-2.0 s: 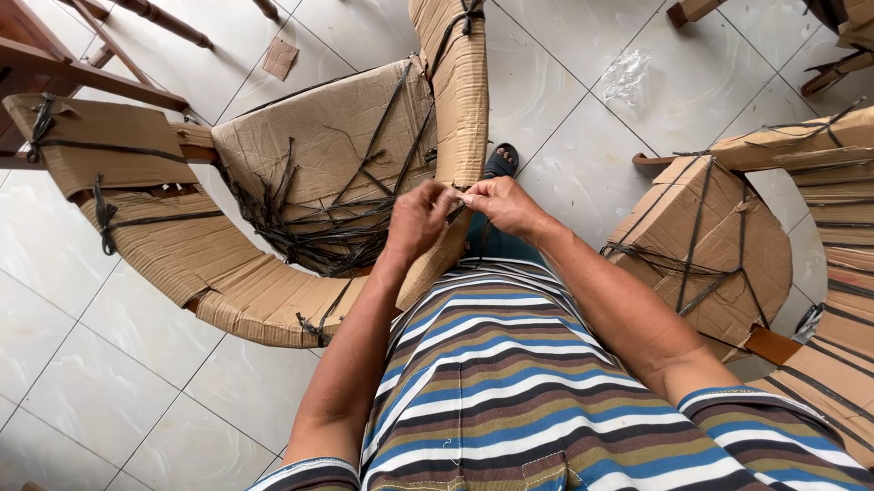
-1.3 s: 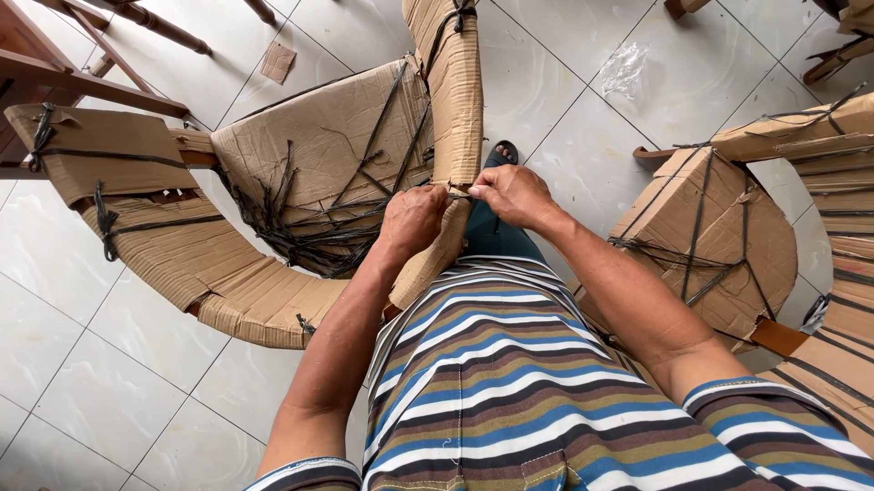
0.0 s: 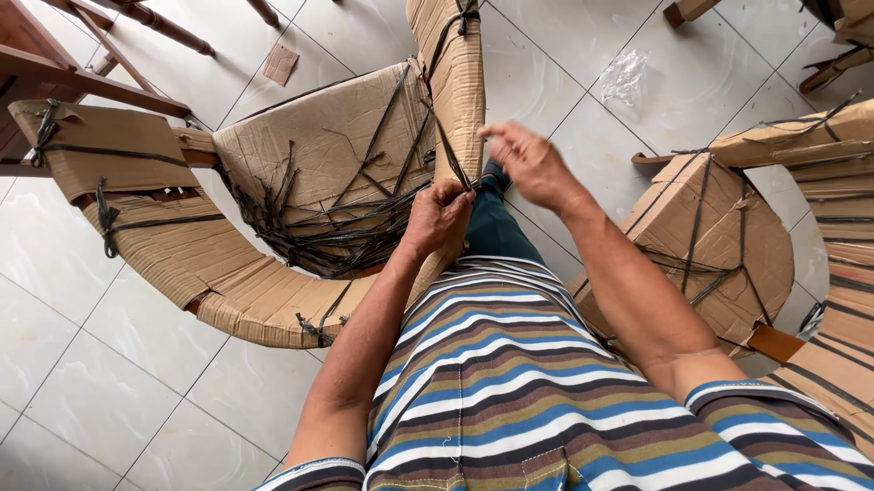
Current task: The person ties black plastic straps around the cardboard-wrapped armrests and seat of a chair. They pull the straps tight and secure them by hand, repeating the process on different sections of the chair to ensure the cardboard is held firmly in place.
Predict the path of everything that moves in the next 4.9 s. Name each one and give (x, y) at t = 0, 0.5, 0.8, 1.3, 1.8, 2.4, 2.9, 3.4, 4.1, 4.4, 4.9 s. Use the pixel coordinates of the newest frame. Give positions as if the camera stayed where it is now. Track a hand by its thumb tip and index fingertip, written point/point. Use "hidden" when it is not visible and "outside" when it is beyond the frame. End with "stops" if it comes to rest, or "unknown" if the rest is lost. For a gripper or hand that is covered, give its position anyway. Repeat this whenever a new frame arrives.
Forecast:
left hand: (470, 195)/(471, 194) (466, 187)/(465, 194) (456, 181)/(459, 187) (465, 199)/(450, 172) (459, 199)/(450, 169) (459, 200)/(457, 193) (468, 198)/(457, 204) (456, 205)/(452, 208) (447, 202)/(449, 202) (473, 210)/(453, 208) (463, 211)/(449, 217)
right hand: (490, 143)/(479, 133) (472, 183)/(468, 186) (467, 190)/(465, 189) (469, 182)/(466, 179) (464, 193)/(463, 190) (467, 192)/(467, 196) (467, 192)/(466, 192) (472, 187)/(474, 188) (476, 179)/(481, 190) stops

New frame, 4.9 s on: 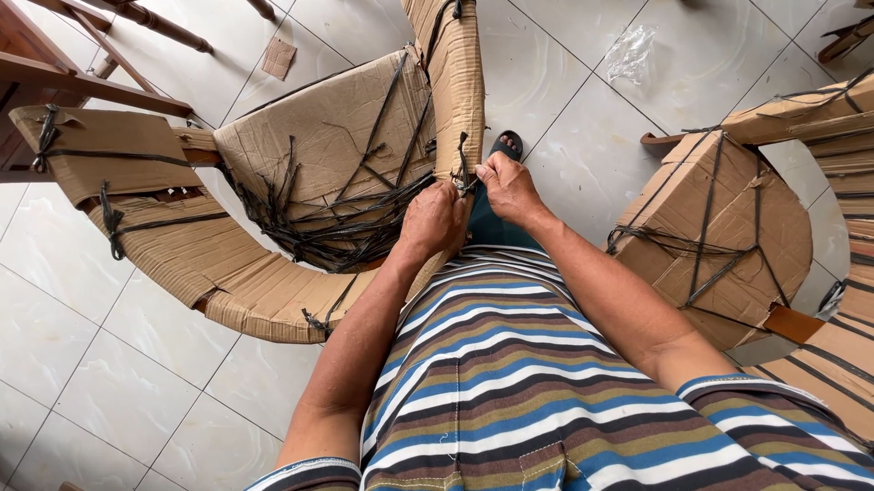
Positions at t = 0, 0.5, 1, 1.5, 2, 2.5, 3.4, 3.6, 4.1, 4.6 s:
black plastic strap: hidden hidden hidden hidden (395, 229) (314, 209) (411, 178) (416, 197) (470, 182) (442, 203)
left hand: (465, 202)/(452, 209) (436, 239)/(426, 240) (412, 259)/(407, 264) (406, 258)/(398, 261) (386, 258)/(391, 266) (404, 260)/(395, 264) (373, 194)/(390, 172) (356, 180)/(374, 168) (332, 181)/(356, 174) (404, 191)/(420, 180)
right hand: (478, 165)/(486, 178) (517, 152)/(516, 162) (433, 56)/(438, 65) (375, 168)/(379, 167) (400, 237)/(396, 232) (317, 200)/(307, 195) (434, 175)/(419, 158) (454, 195)/(441, 183) (564, 162)/(561, 148) (480, 185)/(477, 146)

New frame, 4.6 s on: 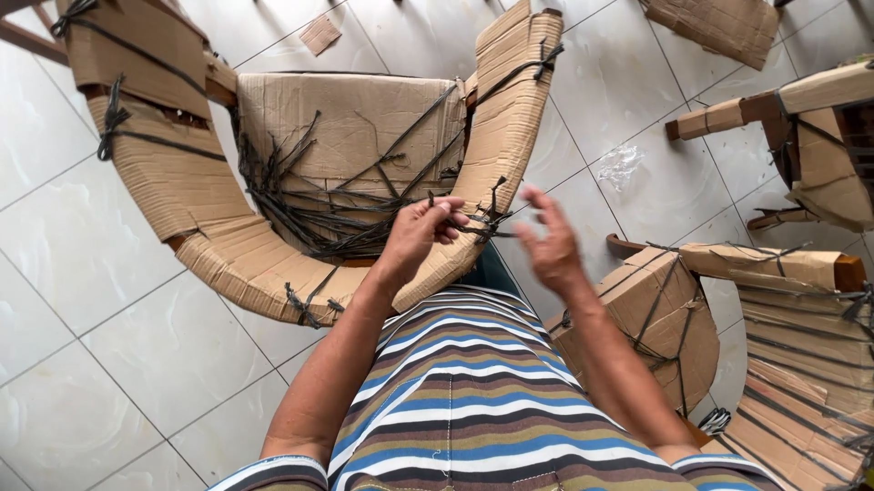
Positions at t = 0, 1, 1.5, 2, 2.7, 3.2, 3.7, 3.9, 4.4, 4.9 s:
black plastic strap: (475, 229) (490, 231) (478, 227) (539, 243) (473, 188) (446, 165) (426, 124) (453, 107) (494, 106) (565, 109)
left hand: (447, 206)/(461, 201) (441, 206)/(443, 212) (473, 213)/(472, 225) (448, 179)/(457, 192) (471, 142)/(465, 157) (466, 150)/(472, 154) (361, 95)/(374, 99) (388, 74)/(406, 80) (516, 95)/(524, 100) (578, 104)/(580, 93)
right hand: (516, 226)/(524, 192) (534, 237)/(530, 252) (489, 236)/(476, 234) (588, 200)/(576, 201) (527, 169)/(525, 174) (523, 192)/(521, 201) (537, 151)/(538, 167) (561, 141)/(559, 159) (583, 135)/(566, 128) (545, 128)/(545, 143)

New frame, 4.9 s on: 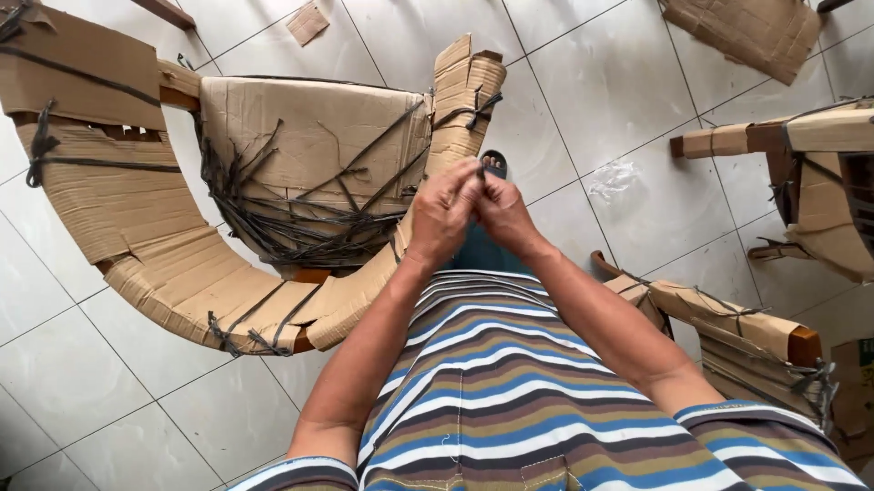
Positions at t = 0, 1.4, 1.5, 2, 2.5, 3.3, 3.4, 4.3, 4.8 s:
black plastic strap: (478, 173) (468, 174) (464, 174) (461, 188) (449, 184) (453, 197) (453, 196) (461, 184) (475, 191)
left hand: (478, 179)/(483, 166) (467, 178)/(471, 183) (465, 176)/(468, 183) (454, 174)/(450, 188) (449, 162)/(449, 177) (455, 206)/(446, 198) (465, 199)/(447, 201) (445, 179)/(443, 200) (460, 178)/(456, 194)
right hand: (466, 185)/(465, 199) (471, 182)/(469, 162) (476, 180)/(467, 171) (466, 201)/(468, 165) (452, 189)/(453, 182) (454, 189)/(452, 195) (456, 189)/(451, 196) (483, 182)/(481, 186) (500, 197)/(499, 205)

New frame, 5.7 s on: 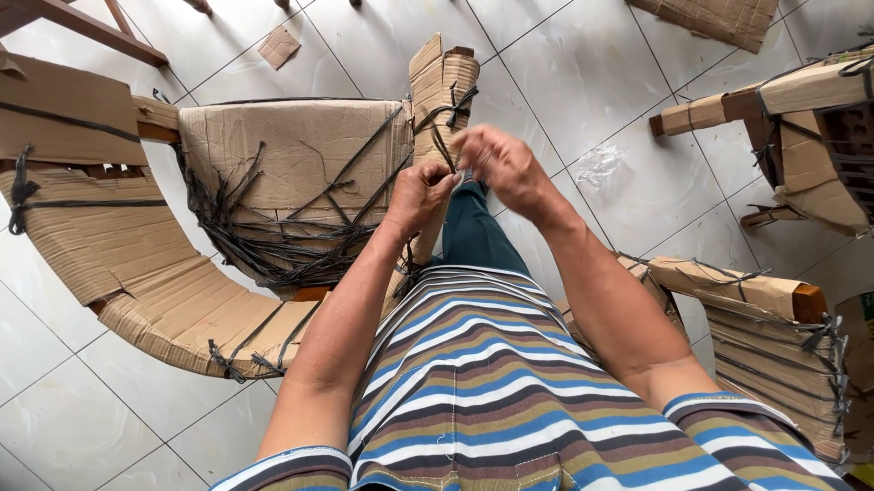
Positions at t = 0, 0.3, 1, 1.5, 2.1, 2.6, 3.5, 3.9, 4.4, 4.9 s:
black plastic strap: (445, 155) (448, 158) (438, 159) (442, 160) (440, 162) (442, 165) (443, 172) (442, 172) (446, 177) (448, 177)
left hand: (456, 176)/(457, 174) (456, 179)/(456, 177) (435, 166)/(431, 156) (444, 181)/(431, 150) (439, 180)/(435, 148) (437, 178)/(441, 156) (445, 184)/(440, 182) (438, 187)/(439, 184) (439, 193)/(436, 191) (443, 200)/(431, 197)
right hand: (464, 139)/(449, 150) (454, 163)/(446, 158) (447, 168)/(451, 172) (448, 168)/(448, 166) (445, 171)/(444, 168) (452, 175)/(451, 180) (451, 176)/(452, 179) (447, 176)/(450, 181) (449, 173)/(455, 180) (458, 164)/(464, 179)

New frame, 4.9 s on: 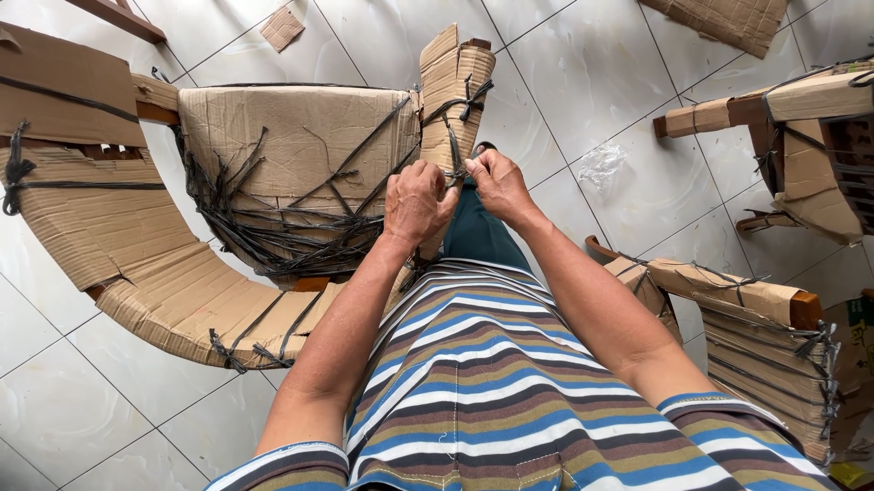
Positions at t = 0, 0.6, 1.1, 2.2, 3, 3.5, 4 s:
black plastic strap: (456, 170) (455, 172) (452, 173) (462, 151) stops
left hand: (452, 195)/(440, 191) (447, 182)/(445, 190) (442, 186)/(434, 191) (380, 288)/(366, 286) (373, 291)/(355, 277) (372, 284)/(363, 297) (370, 283)/(356, 282)
right hand: (468, 159)/(473, 174) (469, 156)/(476, 171) (472, 157)/(476, 170) (396, 194)/(381, 157) (398, 211)/(412, 197) (400, 211)/(423, 201) (400, 212)/(414, 196)

